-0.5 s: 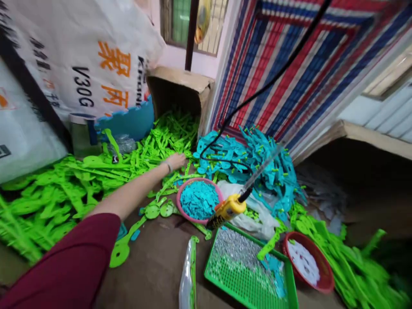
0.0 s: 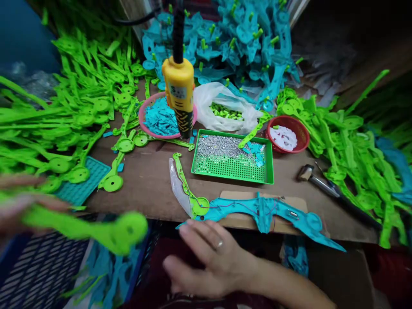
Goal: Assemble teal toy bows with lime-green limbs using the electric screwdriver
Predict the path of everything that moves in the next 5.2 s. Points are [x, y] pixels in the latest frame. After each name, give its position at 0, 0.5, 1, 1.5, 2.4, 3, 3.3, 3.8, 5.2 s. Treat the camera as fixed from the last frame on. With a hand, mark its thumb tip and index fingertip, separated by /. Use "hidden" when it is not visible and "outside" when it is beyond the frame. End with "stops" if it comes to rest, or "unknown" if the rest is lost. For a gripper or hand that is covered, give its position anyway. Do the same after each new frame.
teal toy bow body: [263, 211] [263, 211] [263, 211] [263, 211] [254, 212] [255, 210] [255, 205] [257, 204] [257, 199]
translucent plastic blade insert: [178, 189] [181, 187] [183, 185] [184, 185] [188, 189] [183, 178] [183, 180] [182, 180] [188, 175]
lime-green limb cover half: [74, 225] [187, 204] [210, 183] [208, 182] [185, 188] [184, 180] [186, 184] [188, 186] [188, 178]
left hand: [156, 213]/[161, 194] [159, 186]/[157, 174] [182, 181]/[176, 166] [185, 179]/[180, 164] [178, 182]/[178, 173] [183, 214]/[193, 209] [190, 220]/[199, 217] [191, 218]/[201, 217] [197, 211]/[200, 193]
right hand: [178, 281]/[165, 255] [214, 250]/[200, 241] [223, 213]/[212, 200] [223, 211]/[212, 199] [195, 219]/[186, 205] [197, 221]/[189, 206] [199, 224]/[193, 209] [201, 222]/[199, 211] [203, 215]/[195, 205]

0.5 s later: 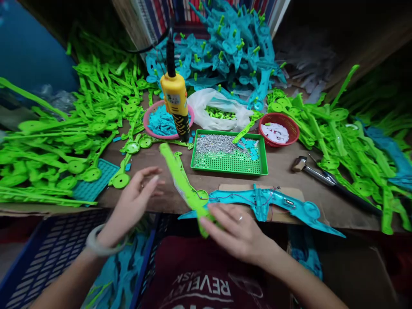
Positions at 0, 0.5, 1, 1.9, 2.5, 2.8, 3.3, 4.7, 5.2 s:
teal toy bow body: [260, 200] [260, 200] [260, 200] [250, 199] [251, 197] [251, 193] [253, 193] [253, 187] [255, 187]
lime-green limb cover half: [187, 189] [209, 176] [207, 175] [186, 180] [185, 173] [187, 177] [189, 179] [189, 172] [192, 177]
left hand: [162, 176]/[161, 168] [183, 174]/[178, 163] [186, 173]/[182, 161] [180, 176]/[179, 168] [185, 203]/[193, 198] [191, 208]/[199, 206] [192, 206]/[201, 206] [197, 201]/[199, 184] [180, 207]/[187, 191]
right hand: [213, 229]/[199, 219] [222, 202]/[211, 190] [222, 201]/[211, 189] [196, 207]/[187, 195] [198, 209]/[190, 195] [200, 212]/[194, 198] [202, 210]/[199, 201] [203, 204]/[195, 195] [205, 206]/[191, 190]

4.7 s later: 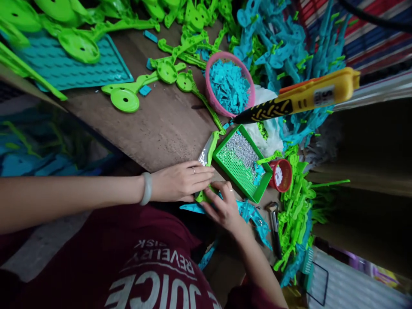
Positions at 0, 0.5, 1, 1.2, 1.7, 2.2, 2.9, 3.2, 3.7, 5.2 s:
teal toy bow body: [245, 210] [247, 213] [244, 209] [244, 210] [246, 208] [249, 207] [247, 214] [250, 216] [242, 216] [225, 226]
translucent plastic blade insert: [204, 156] [202, 167] [199, 172] [196, 174] [194, 177] [202, 180] [179, 189] [178, 187] [199, 190] [216, 193]
lime-green limb cover half: [210, 161] [211, 169] [207, 173] [203, 176] [203, 178] [213, 177] [187, 182] [186, 179] [207, 194] [219, 188]
left hand: [200, 194]/[213, 181] [185, 191]/[200, 181] [199, 215]/[200, 218] [203, 210]/[197, 218] [201, 212]/[190, 225] [201, 214]/[203, 210] [191, 219]/[183, 224] [189, 220]/[179, 227] [206, 223]/[205, 217] [216, 239]/[221, 204]
right hand: [204, 200]/[203, 188] [203, 202]/[205, 183] [201, 209]/[203, 191] [201, 210]/[200, 191] [210, 195]/[209, 179] [203, 188]/[201, 184] [189, 216]/[197, 213] [196, 206]/[196, 185] [216, 153]/[210, 164] [211, 144]/[203, 137]

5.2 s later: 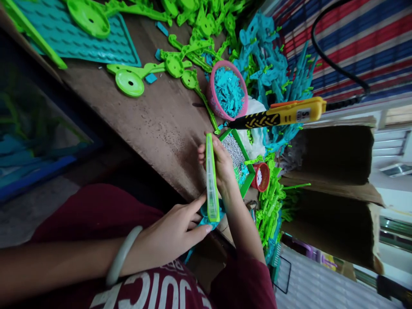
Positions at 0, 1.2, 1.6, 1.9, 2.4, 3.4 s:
teal toy bow body: [216, 216] [249, 207] [244, 202] [245, 200] [242, 199] [239, 195]
translucent plastic blade insert: [212, 185] [192, 161] [192, 161] [193, 160] [190, 154] [193, 157]
lime-green limb cover half: [215, 180] [198, 167] [198, 166] [200, 165] [197, 159] [199, 162]
yellow electric screwdriver: [283, 115] [287, 178] [269, 171] stops
left hand: [211, 225]/[214, 196] [199, 196]/[207, 196] [199, 193]/[209, 194] stops
right hand: [211, 140]/[203, 133] [270, 168]/[279, 156] [260, 158]/[265, 155] [264, 156]/[267, 155] unknown

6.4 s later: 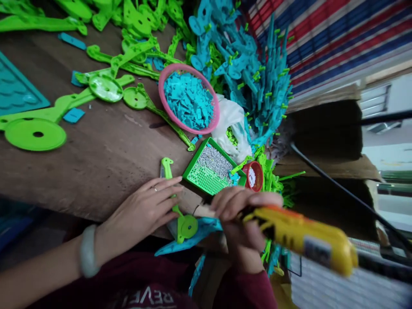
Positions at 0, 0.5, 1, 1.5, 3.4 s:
teal toy bow body: [212, 227] [220, 223] [210, 224] [211, 223] [174, 180]
translucent plastic blade insert: [171, 219] [166, 191] [166, 190] [166, 190] [126, 181]
lime-green limb cover half: [175, 199] [175, 193] [175, 193] [175, 193] [141, 178]
yellow electric screwdriver: hidden [256, 178] [231, 147] [215, 141] [370, 273]
left hand: [179, 211]/[185, 205] [176, 237]/[198, 227] [184, 233]/[196, 227] [181, 231]/[195, 225] [177, 209]/[193, 211]

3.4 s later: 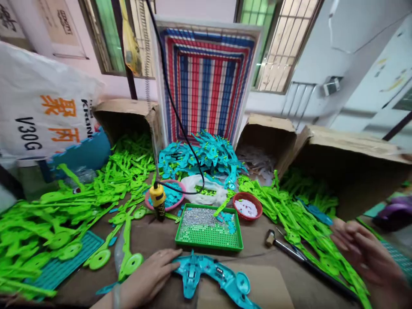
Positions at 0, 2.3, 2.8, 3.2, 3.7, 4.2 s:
teal toy bow body: [193, 268] [176, 276] stops
translucent plastic blade insert: [119, 251] hidden [114, 261] stops
lime-green limb cover half: [127, 246] hidden [122, 256] stops
lime-green limb base half: hidden [225, 258] outside outside outside outside
left hand: [168, 270]/[184, 265] [254, 295]/[250, 274] outside outside outside outside

